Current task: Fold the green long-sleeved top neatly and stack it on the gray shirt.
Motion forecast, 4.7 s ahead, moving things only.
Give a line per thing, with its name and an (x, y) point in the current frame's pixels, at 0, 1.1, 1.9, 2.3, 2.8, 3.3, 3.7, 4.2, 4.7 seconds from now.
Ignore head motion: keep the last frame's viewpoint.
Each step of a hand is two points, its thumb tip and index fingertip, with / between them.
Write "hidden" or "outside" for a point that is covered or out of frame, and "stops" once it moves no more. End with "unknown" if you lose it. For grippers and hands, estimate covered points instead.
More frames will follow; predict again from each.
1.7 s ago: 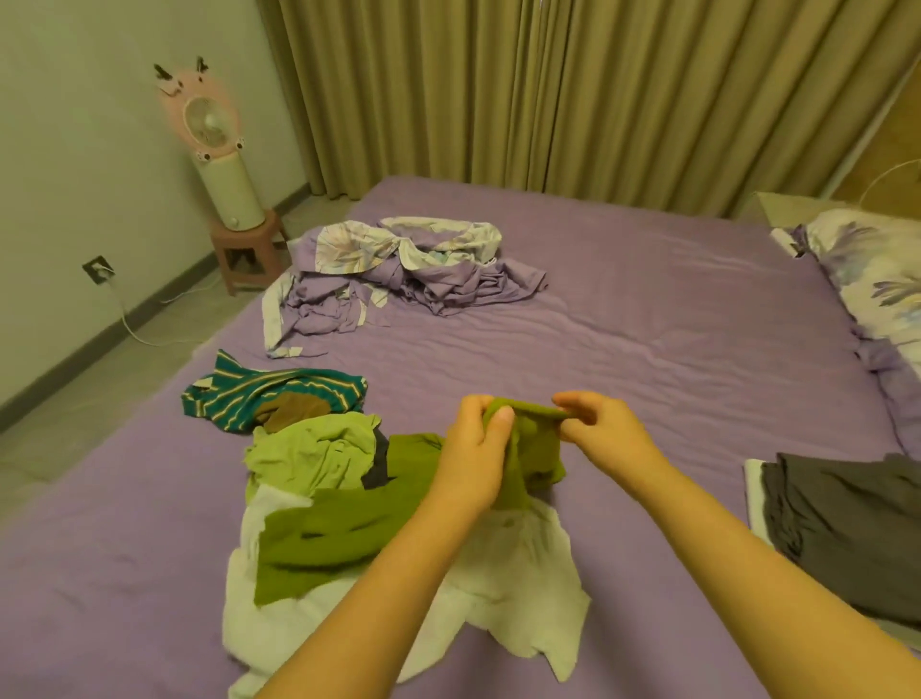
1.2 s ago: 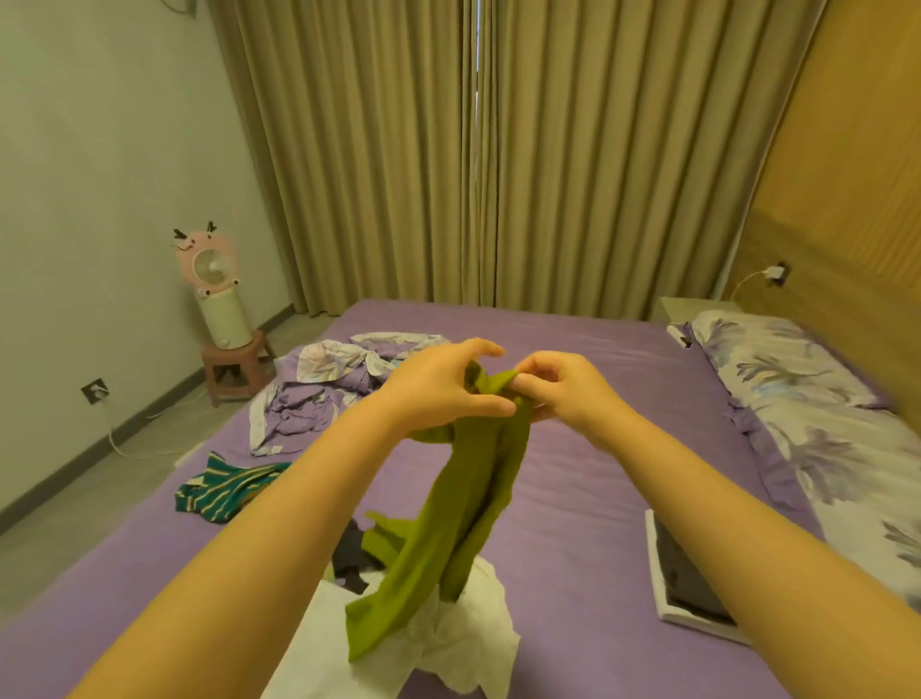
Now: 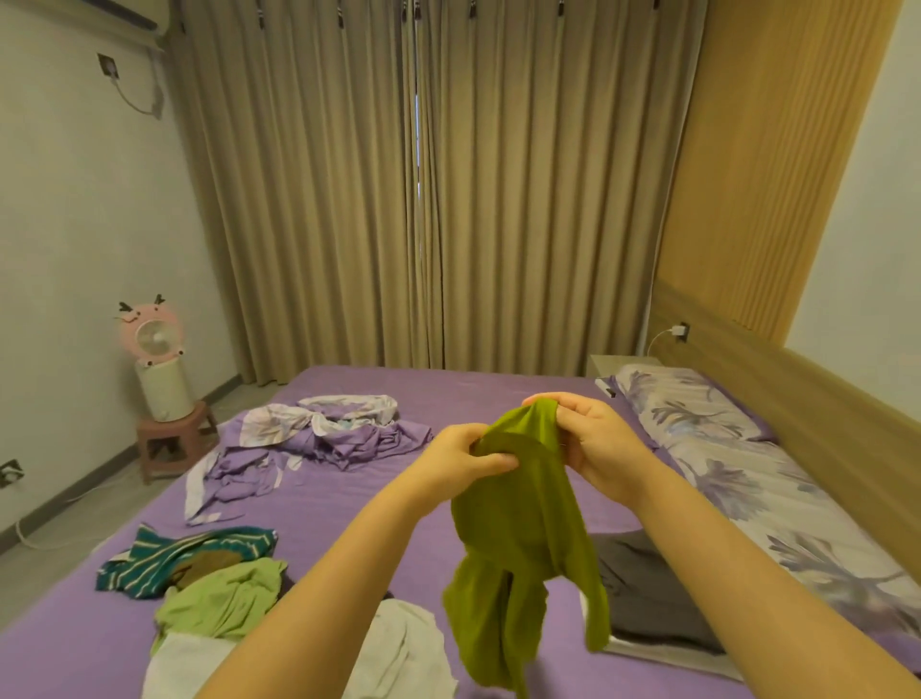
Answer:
olive green long-sleeved top: (518, 533) (508, 514) (519, 549) (511, 540) (483, 584) (544, 570) (565, 589) (545, 590) (487, 596)
left hand: (517, 458)/(513, 447) (497, 341)/(475, 373) (523, 395)/(531, 387) (483, 488)/(491, 476) (494, 430)/(495, 438) (469, 529)/(483, 474) (555, 559)/(547, 495) (488, 460)/(476, 478) (411, 412)/(396, 428)
right hand: (539, 408)/(519, 408) (555, 356)/(543, 367) (517, 419)/(505, 394) (536, 380)/(531, 385) (505, 437)/(501, 450) (541, 408)/(549, 423) (568, 396)/(564, 430) (618, 435)/(604, 443) (614, 428)/(614, 434)

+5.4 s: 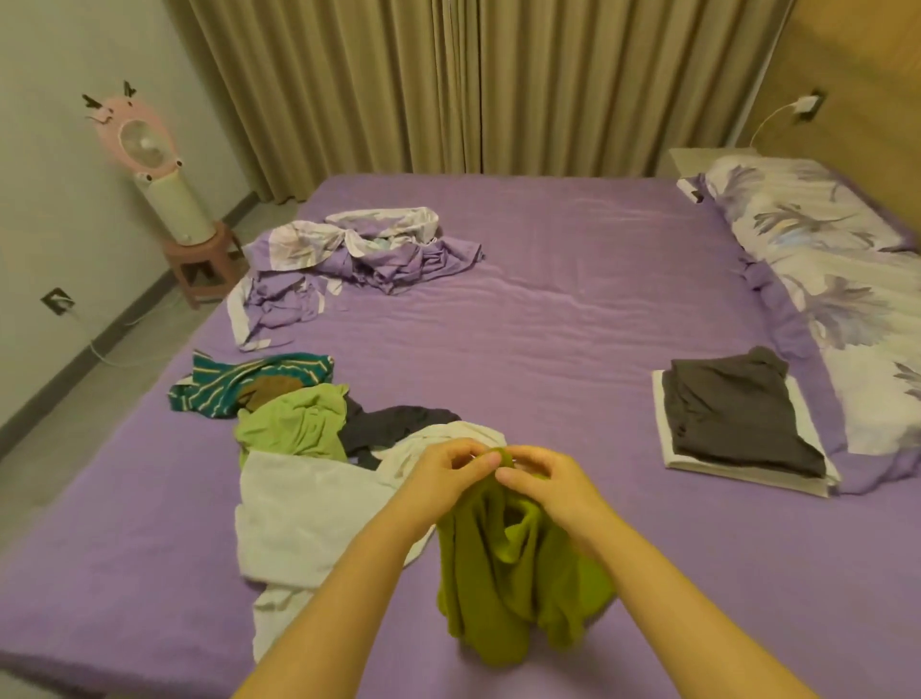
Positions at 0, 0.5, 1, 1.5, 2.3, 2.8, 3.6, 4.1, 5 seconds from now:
olive green long-sleeved top: (511, 565) (491, 529) (496, 510) (480, 504) (460, 501) (505, 478) (510, 440) (504, 444) (517, 441)
white garment: (338, 512) (338, 512) (387, 517) (375, 506) (305, 495) stops
dark charcoal garment: (386, 427) (386, 427) (386, 427) (356, 430) (270, 466) stops
left hand: (498, 455)/(504, 464) (466, 463)/(472, 461) (477, 458)/(471, 426) (428, 418)/(404, 418) (453, 437)/(453, 411) (450, 387)/(452, 389) (468, 352)/(465, 354) (549, 413)/(566, 394) (573, 398)/(578, 393)
right hand: (494, 475)/(489, 454) (509, 471)/(509, 459) (510, 461)/(507, 453) (494, 451)/(490, 440) (458, 422)/(455, 413) (577, 427)/(581, 414) (570, 370)/(577, 373) (581, 407)/(584, 407) (603, 436)/(613, 426)

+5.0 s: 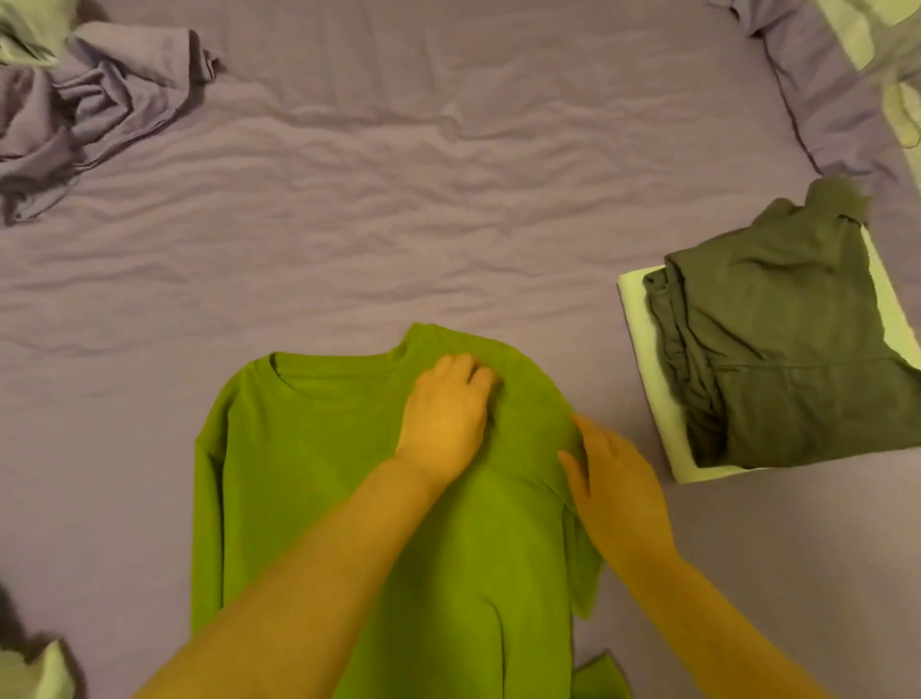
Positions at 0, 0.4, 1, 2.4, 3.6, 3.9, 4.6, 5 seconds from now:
olive green long-sleeved top: (396, 533) (396, 537) (388, 540) (376, 515) (375, 511) (378, 506) (398, 537) (445, 547)
left hand: (489, 392)/(495, 368) (545, 451)/(532, 392) (523, 472)/(520, 390) (600, 420)/(594, 408) (603, 383)/(635, 348) (620, 363)/(611, 352) (535, 495)/(520, 438) (424, 530)/(420, 476)
right hand: (562, 458)/(575, 423) (633, 450)/(639, 446) (617, 476)/(622, 438) (665, 508)/(683, 470) (756, 462)/(795, 401) (777, 444)/(824, 393) (594, 495)/(584, 446) (468, 518)/(462, 459)

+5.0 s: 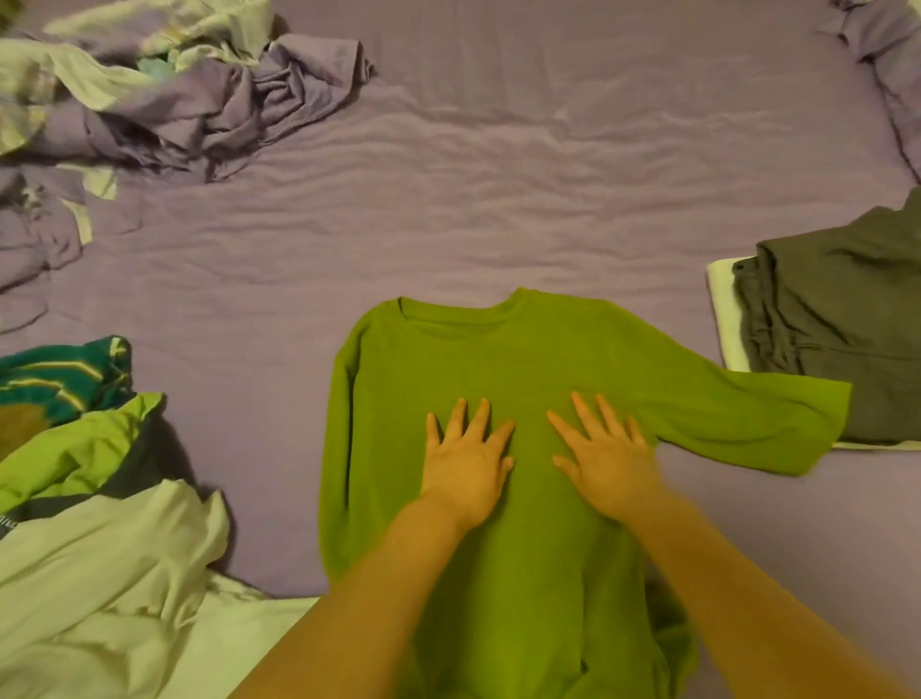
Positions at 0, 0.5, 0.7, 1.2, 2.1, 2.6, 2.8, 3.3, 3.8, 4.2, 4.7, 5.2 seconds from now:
olive green long-sleeved top: (511, 497) (525, 495) (528, 496) (528, 480) (528, 480) (546, 459) (547, 452) (531, 453) (517, 445) (510, 445) (506, 443) (491, 428)
white garment: (122, 598) (122, 598) (122, 598) (92, 685) outside outside stops
left hand: (511, 453)/(509, 412) (357, 454)/(313, 404) (348, 500)/(326, 446) (215, 654)/(201, 582) (110, 570)/(115, 512) (327, 437)/(319, 406) (355, 418)/(342, 417) (301, 395)/(287, 413) (227, 401)/(228, 402) (160, 424)/(146, 416) (182, 415)/(151, 409) (169, 364)/(164, 364)
right hand: (549, 451)/(547, 403) (445, 475)/(444, 419) (436, 478)/(436, 422) outside/(250, 666) (125, 668)/(131, 560) (351, 442)/(355, 387) (368, 414)/(362, 362) (337, 395)/(341, 350) (345, 402)/(344, 350) (343, 401)/(344, 350) (322, 365)/(313, 331) (329, 281)/(334, 280)

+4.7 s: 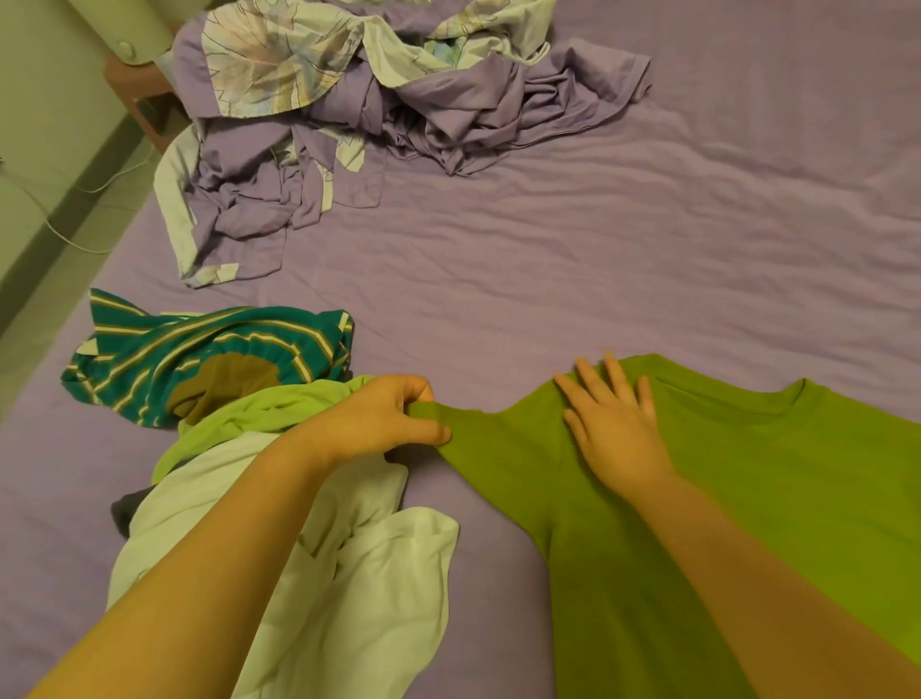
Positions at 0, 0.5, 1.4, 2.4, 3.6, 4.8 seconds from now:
olive green long-sleeved top: (741, 555) (715, 527) (740, 566) (710, 562) (731, 587) (666, 541)
left hand: (446, 435)/(426, 422) (417, 366)/(412, 363) (559, 493)/(532, 421) outside outside outside
right hand: (562, 407)/(556, 365) (588, 317)/(586, 315) (668, 571)/(679, 521) outside outside outside

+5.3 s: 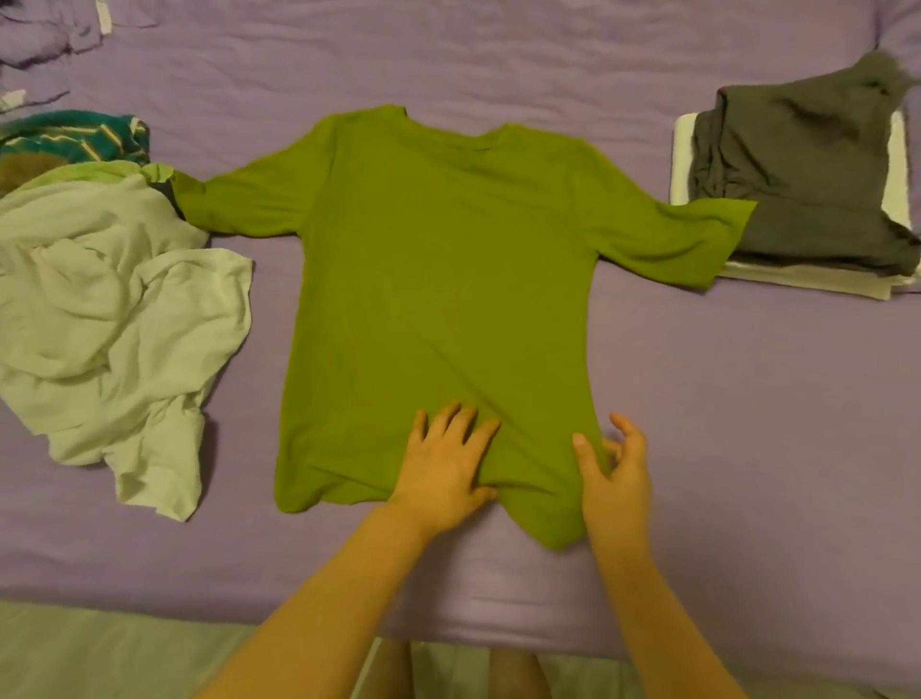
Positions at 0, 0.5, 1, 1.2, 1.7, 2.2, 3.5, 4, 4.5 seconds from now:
olive green long-sleeved top: (446, 310) (446, 317) (444, 311) (443, 296) (440, 296) (434, 306) (436, 330) (437, 337) (429, 331)
left hand: (495, 486)/(493, 411) (482, 486)/(468, 470) (493, 442)/(492, 441) (453, 382)/(450, 379) (440, 490)/(436, 475) (473, 494)/(472, 492) (469, 573)/(482, 520) (378, 529)/(395, 500) (307, 467)/(273, 443)
right hand: (575, 439)/(605, 413) (585, 478)/(616, 447) (595, 457)/(602, 432) (562, 433)/(566, 392) (491, 480)/(488, 462) (518, 488)/(530, 495) (601, 572)/(599, 562) (407, 522)/(405, 505) (441, 475)/(431, 454)

